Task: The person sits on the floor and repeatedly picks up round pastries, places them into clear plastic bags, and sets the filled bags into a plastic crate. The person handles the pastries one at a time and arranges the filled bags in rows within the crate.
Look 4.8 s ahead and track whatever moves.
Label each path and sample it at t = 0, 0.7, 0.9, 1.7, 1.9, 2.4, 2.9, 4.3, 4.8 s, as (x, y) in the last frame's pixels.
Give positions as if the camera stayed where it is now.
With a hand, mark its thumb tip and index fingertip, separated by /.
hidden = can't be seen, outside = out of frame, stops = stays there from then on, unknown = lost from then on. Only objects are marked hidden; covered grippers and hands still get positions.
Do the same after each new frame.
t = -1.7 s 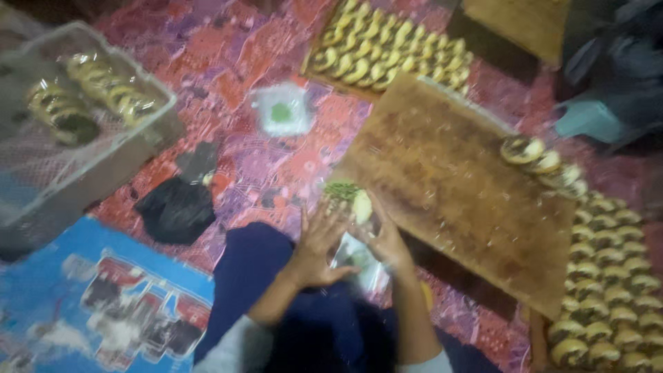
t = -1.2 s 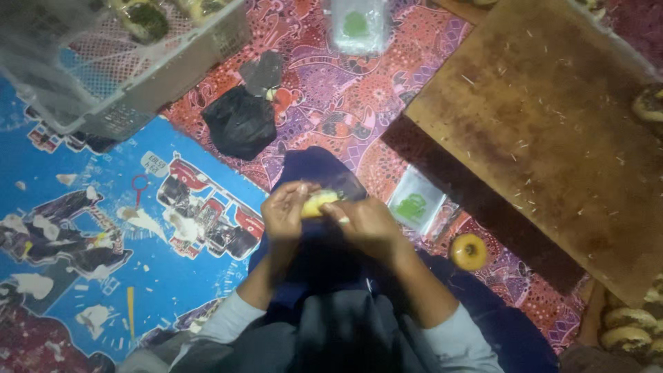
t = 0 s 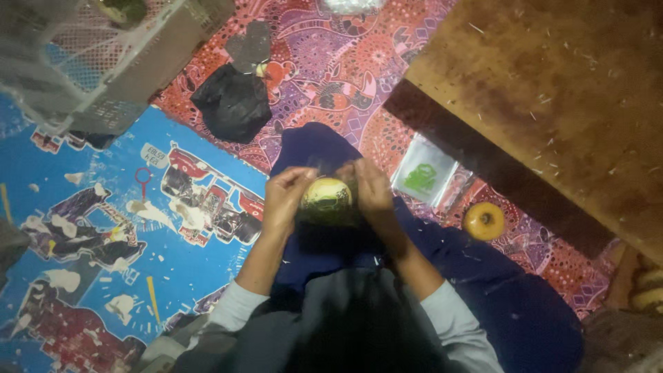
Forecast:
round sprinkled doughnut: (326, 200) (373, 176) (470, 205) (498, 221) stops
round sprinkled doughnut: outside outside outside outside outside outside outside (565, 104) (542, 99)
clear plastic bag with green logo: (326, 197) (372, 178) (467, 205) (498, 221) stops
clear plastic bag with green logo: (424, 174) (424, 174) (424, 174) (428, 170) (435, 164) (455, 173) (468, 176) (477, 54) (524, 108)
left hand: (302, 168)/(311, 167) (354, 187)/(356, 192) (425, 172)/(427, 161) (442, 139)/(434, 116) (448, 153)/(448, 131) (462, 155)/(462, 145) (481, 147)/(484, 142) (482, 28)/(511, 16) (520, 162)/(508, 120)
right hand: (363, 161)/(351, 166) (414, 181)/(416, 170) (478, 198)/(481, 191) (450, 167)/(451, 162) (457, 168)/(456, 162) (493, 172)/(495, 165) (530, 201)/(556, 188) (582, 118)/(617, 81) (522, 123)/(595, 97)

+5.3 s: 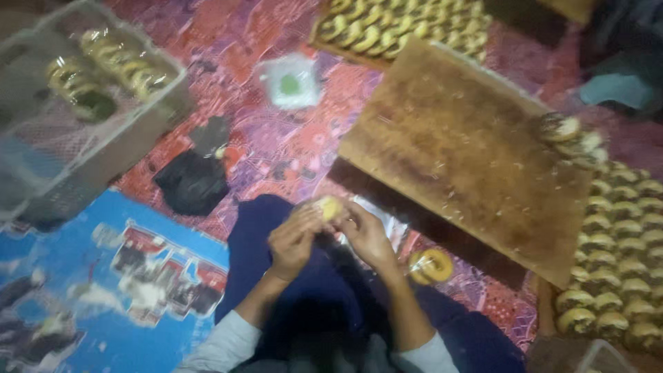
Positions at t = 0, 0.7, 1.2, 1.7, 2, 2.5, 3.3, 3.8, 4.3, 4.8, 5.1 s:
round sprinkled doughnut: (435, 265) (435, 265) (435, 265) (435, 265) (435, 265) (435, 265) (444, 272) (451, 277) outside outside outside
bagged round doughnut: (423, 268) (423, 268) (423, 268) (423, 268) (423, 268) (423, 268) (423, 268) (423, 268) (423, 268) (440, 270) (453, 271)
round sprinkled doughnut: (327, 210) (267, 255) (263, 257) (264, 288) (267, 295) (280, 243) (457, 264) (456, 273) outside outside outside
clear plastic bag with green logo: (435, 265) (435, 265) (435, 265) (435, 265) (435, 265) (435, 265) (444, 272) (450, 277) outside outside outside
clear plastic bag with green logo: (325, 213) (274, 249) (269, 254) (265, 279) (268, 290) (281, 245) (453, 264) (454, 273) outside outside outside
left hand: (315, 224)/(319, 215) (265, 244)/(268, 236) (245, 239)/(253, 228) (219, 256)/(239, 252) (243, 262)/(255, 263) (255, 250)/(257, 263) (385, 234)/(380, 234) (450, 266)/(452, 264) outside (443, 287)/(455, 256) (450, 277)/(454, 253)
right hand: (339, 221)/(339, 203) (263, 248)/(250, 222) (317, 239)/(319, 214) (302, 255)/(296, 258) (286, 259)/(286, 266) (305, 239)/(308, 249) (464, 263)/(462, 262) (475, 272)/(483, 266) outside outside outside

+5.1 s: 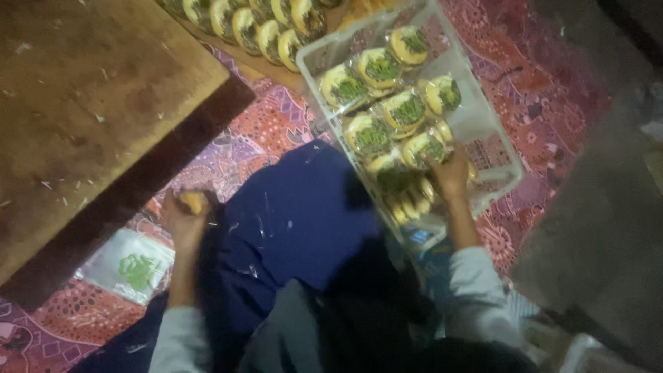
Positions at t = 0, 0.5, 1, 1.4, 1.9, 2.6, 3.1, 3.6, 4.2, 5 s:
round sprinkled doughnut: (425, 149) (422, 163) (422, 163) (422, 163) (422, 163) (422, 163) hidden hidden hidden hidden
bagged round doughnut: (191, 204) (237, 214) (453, 146) (429, 173) (381, 227) (381, 227) hidden hidden hidden hidden
clear plastic bag with green logo: (425, 149) (422, 163) (422, 163) (422, 163) (422, 163) (422, 163) hidden hidden hidden hidden
clear plastic bag with green logo: (128, 265) (128, 265) (128, 265) (128, 265) (140, 268) (62, 315) outside outside outside outside
left hand: (203, 202)/(175, 187) (191, 203)/(233, 183) (321, 267)/(324, 264) (111, 304)/(102, 299) (112, 266)/(118, 263) (47, 325)/(6, 324) outside outside outside outside
right hand: (426, 153)/(444, 142) (332, 261)/(321, 229) (427, 168)/(452, 140) (395, 159)/(412, 132) (120, 261)/(132, 247) (45, 320)/(35, 312) (3, 159)/outside outside outside outside

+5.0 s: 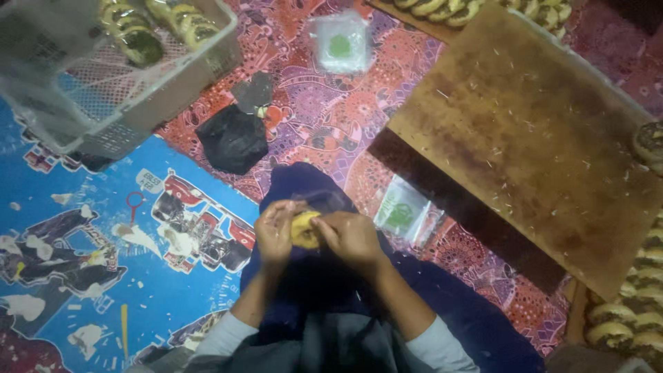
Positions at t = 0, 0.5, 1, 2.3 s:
round sprinkled doughnut: (306, 229) (321, 224) hidden (321, 203)
clear plastic bag with green logo: (309, 222) (321, 220) (317, 222) (325, 202)
left hand: (292, 205)/(299, 202) (306, 214)/(309, 208) (309, 214)/(311, 205) (305, 202)/(302, 209)
right hand: (320, 218)/(320, 217) (348, 196)/(345, 176) (324, 217)/(322, 198) (350, 209)/(347, 207)

